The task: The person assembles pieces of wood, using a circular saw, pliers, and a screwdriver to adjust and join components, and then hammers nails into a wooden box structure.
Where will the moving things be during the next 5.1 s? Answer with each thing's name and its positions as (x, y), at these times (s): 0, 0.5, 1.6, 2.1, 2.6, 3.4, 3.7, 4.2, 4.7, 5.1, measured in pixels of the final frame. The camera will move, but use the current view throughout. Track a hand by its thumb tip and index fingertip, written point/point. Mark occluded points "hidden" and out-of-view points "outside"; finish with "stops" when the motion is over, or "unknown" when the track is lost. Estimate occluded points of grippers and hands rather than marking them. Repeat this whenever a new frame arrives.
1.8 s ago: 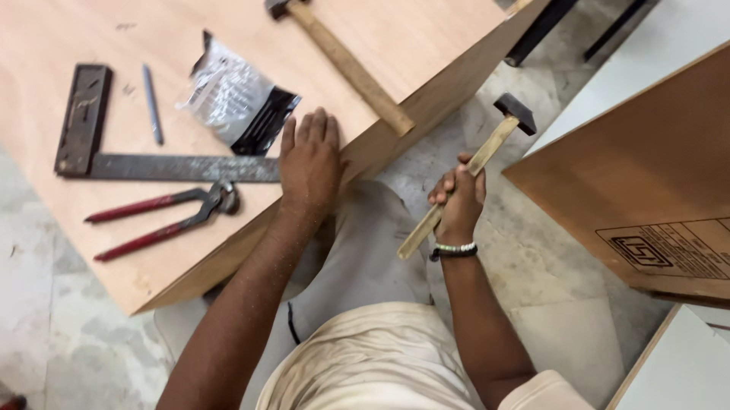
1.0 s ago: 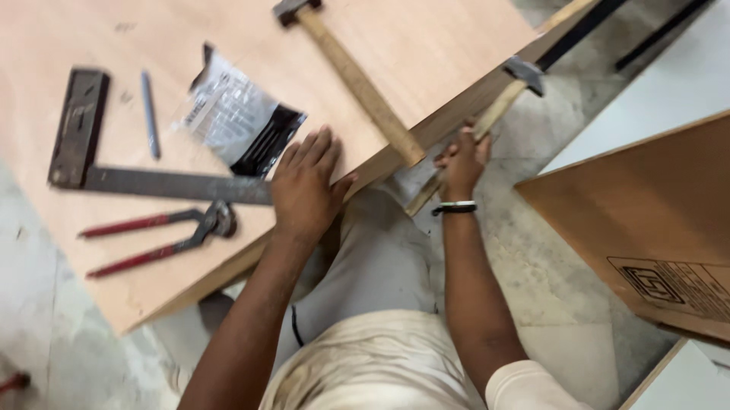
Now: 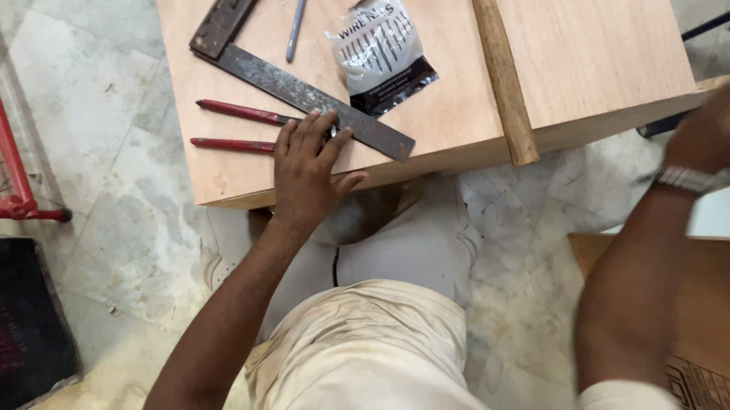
left hand: (365, 175)/(348, 129) (373, 173)/(351, 129) (364, 41)/(365, 40) (365, 43)/(357, 38) (360, 43)/(348, 47) (380, 127)/(370, 128) (369, 120)/(356, 123) (392, 147)/(393, 137) (395, 109)/(395, 101) (384, 119)/(385, 112)
right hand: (706, 80)/(698, 75) (674, 24)/(672, 50) (476, 94)/(516, 38) (481, 87)/(518, 36) (484, 84)/(517, 34) (485, 90)/(526, 44) (481, 87)/(517, 42) (481, 87)/(515, 38) (490, 92)/(519, 40) (493, 91)/(526, 36)

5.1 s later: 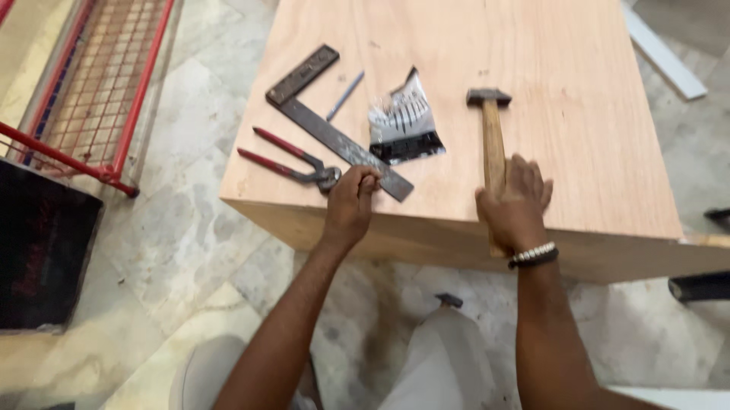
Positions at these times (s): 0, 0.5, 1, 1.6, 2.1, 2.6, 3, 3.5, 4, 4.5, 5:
hammer with thick brown wooden handle: (494, 163) (494, 163) (494, 163) (499, 168) (540, 220) (526, 310) (559, 318) (581, 337) (541, 327) (509, 329) (495, 326)
small metal nail: hidden hidden hidden hidden hidden hidden hidden hidden (396, 215) (380, 237) hidden
left hand: (374, 177)/(378, 173) (373, 175)/(370, 172) (380, 180)/(375, 174) (377, 180)/(375, 176) (377, 176)/(375, 171) (447, 213)/(445, 206) (529, 202)/(527, 198) (507, 217)/(507, 212) (392, 219)/(398, 219) (379, 236)/(359, 219) (395, 244)/(376, 220)
right hand: (480, 189)/(518, 155) (481, 189)/(515, 155) (482, 189)/(517, 155) (488, 191)/(516, 167) (521, 256)/(516, 232) (540, 309)/(515, 296) (567, 305)/(570, 298) (574, 323)/(585, 315) (532, 316)/(544, 305) (497, 322)/(503, 310) (484, 319)/(489, 304)

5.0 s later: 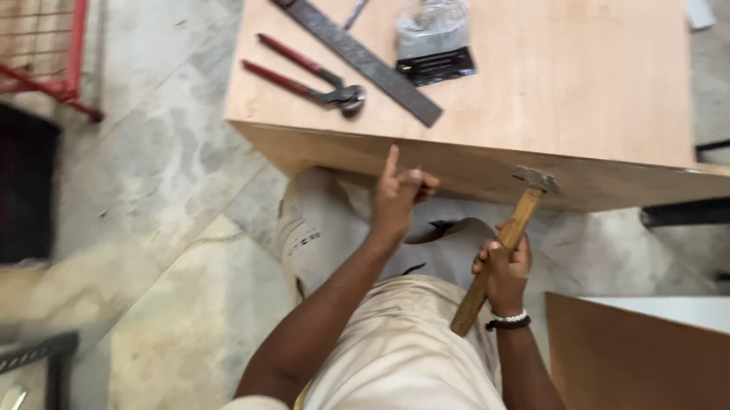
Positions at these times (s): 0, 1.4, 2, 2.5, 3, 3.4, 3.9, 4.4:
hammer with thick brown wooden handle: (503, 245) (578, 220) (573, 252) (597, 119) (590, 110) (591, 117) (587, 118) (564, 126)
small metal nail: hidden hidden hidden hidden (395, 147) (409, 115) (369, 117) (372, 115)
left hand: (415, 168)/(390, 144) (510, 106)/(522, 86) (511, 100)/(517, 90) (513, 103)/(519, 78) (387, 145)/(377, 139) (395, 123)/(406, 104) (367, 119)/(364, 113) (370, 116)/(368, 114)
right hand: (495, 239)/(498, 226) (541, 227)/(558, 214) (546, 243)/(553, 229) (577, 118)/(580, 111) (585, 121)/(586, 109) (579, 119)/(584, 106) (576, 116)/(581, 106) (559, 129)/(556, 116)

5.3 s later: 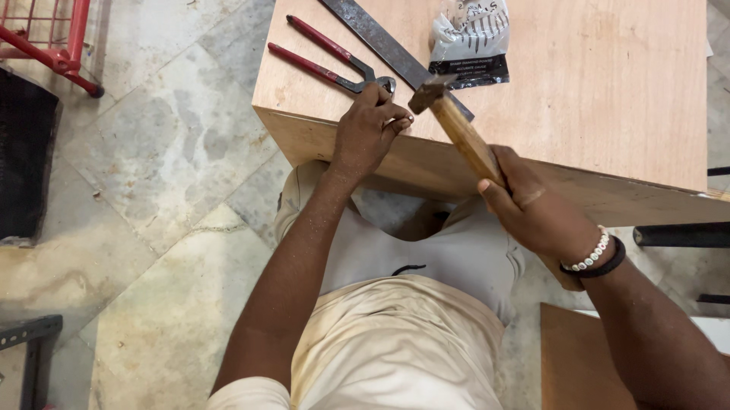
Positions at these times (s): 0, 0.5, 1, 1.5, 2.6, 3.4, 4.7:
hammer with slim pale wooden handle: (440, 242) (440, 242) (440, 242) (440, 242) (486, 229) (486, 195) (503, 133)
hammer with thick brown wooden handle: (493, 174) (477, 162) (613, 75) hidden outside stops
left hand: (409, 122)/(403, 115) (408, 124)/(404, 117) (409, 129)/(406, 110) (422, 134)/(410, 102) (407, 144)/(409, 97) (396, 134)/(398, 114) (393, 135)/(391, 115)
right hand: (481, 185)/(482, 157) (487, 179)/(488, 154) (582, 113)/(598, 109) (441, 244)/(440, 252) (482, 247)/(467, 217) (484, 223)/(477, 190) (506, 189)/(507, 175)

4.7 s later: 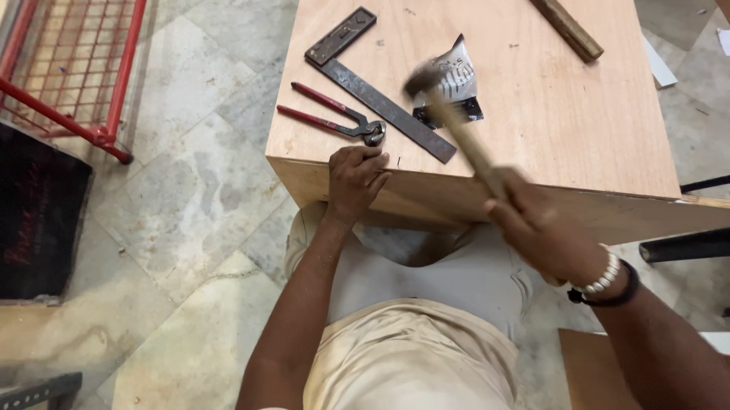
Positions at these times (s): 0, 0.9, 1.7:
hammer with slim pale wooden handle: (479, 163) (486, 154) (520, 143)
right hand: (489, 209)/(490, 199) (489, 215)/(487, 210) (518, 196)/(510, 194)

